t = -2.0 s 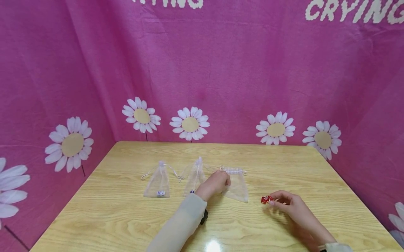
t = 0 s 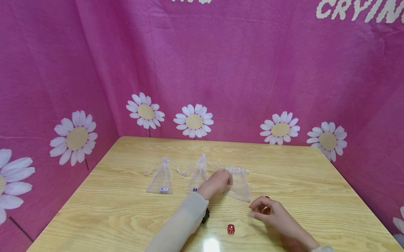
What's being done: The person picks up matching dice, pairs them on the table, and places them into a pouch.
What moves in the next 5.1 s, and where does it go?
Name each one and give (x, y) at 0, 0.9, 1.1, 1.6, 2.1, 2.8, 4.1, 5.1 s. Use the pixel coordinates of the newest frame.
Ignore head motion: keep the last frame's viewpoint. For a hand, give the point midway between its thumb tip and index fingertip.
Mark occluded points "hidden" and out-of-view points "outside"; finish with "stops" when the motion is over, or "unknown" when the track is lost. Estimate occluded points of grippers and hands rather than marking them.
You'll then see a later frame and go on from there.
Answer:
red die: (267, 198) (267, 199) (267, 199) (275, 198) (253, 205) (241, 229) stops
right hand: (251, 208) (265, 196) (265, 196) (273, 195) (254, 201) (241, 226) (251, 192) (237, 181)

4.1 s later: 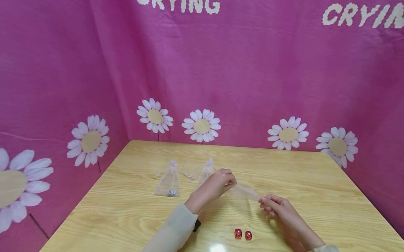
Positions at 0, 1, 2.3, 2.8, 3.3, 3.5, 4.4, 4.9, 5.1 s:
red die: (248, 235) (248, 235) (248, 235) (248, 235) (248, 235) (248, 235) (249, 228) (267, 212) (267, 211)
sheer white drawstring pouch: (243, 192) (240, 194) (235, 194) (236, 196) (242, 199) stops
left hand: (236, 183) (232, 191) (226, 185) (228, 192) stops
right hand: (259, 197) (244, 185) (243, 189) (245, 193) (260, 194) (258, 202) (248, 226) (265, 210) (266, 208)

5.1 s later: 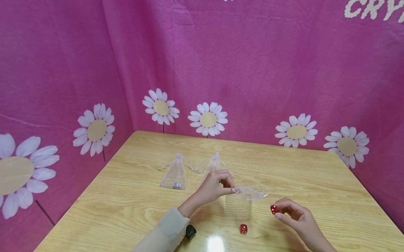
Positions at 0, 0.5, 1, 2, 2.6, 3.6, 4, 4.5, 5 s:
red die: (243, 229) (243, 229) (243, 229) (243, 229) (243, 228) (259, 217) (268, 211) (260, 199) (254, 204)
red die: (275, 209) (262, 201) (252, 200) hidden (230, 205) stops
right hand: (273, 207) (263, 199) (254, 199) (269, 208) (244, 224) (259, 213) (268, 209) (260, 197) (256, 195)

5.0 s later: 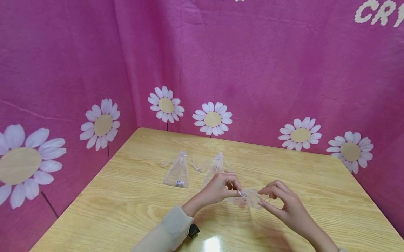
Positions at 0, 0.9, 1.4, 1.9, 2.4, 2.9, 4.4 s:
red die: (258, 205) (246, 215) stops
left hand: (242, 190) (241, 191) (235, 191) (234, 188) (228, 188) (219, 183) unknown
right hand: (260, 196) (265, 202) (266, 199) (267, 199) (276, 201) (286, 199) unknown

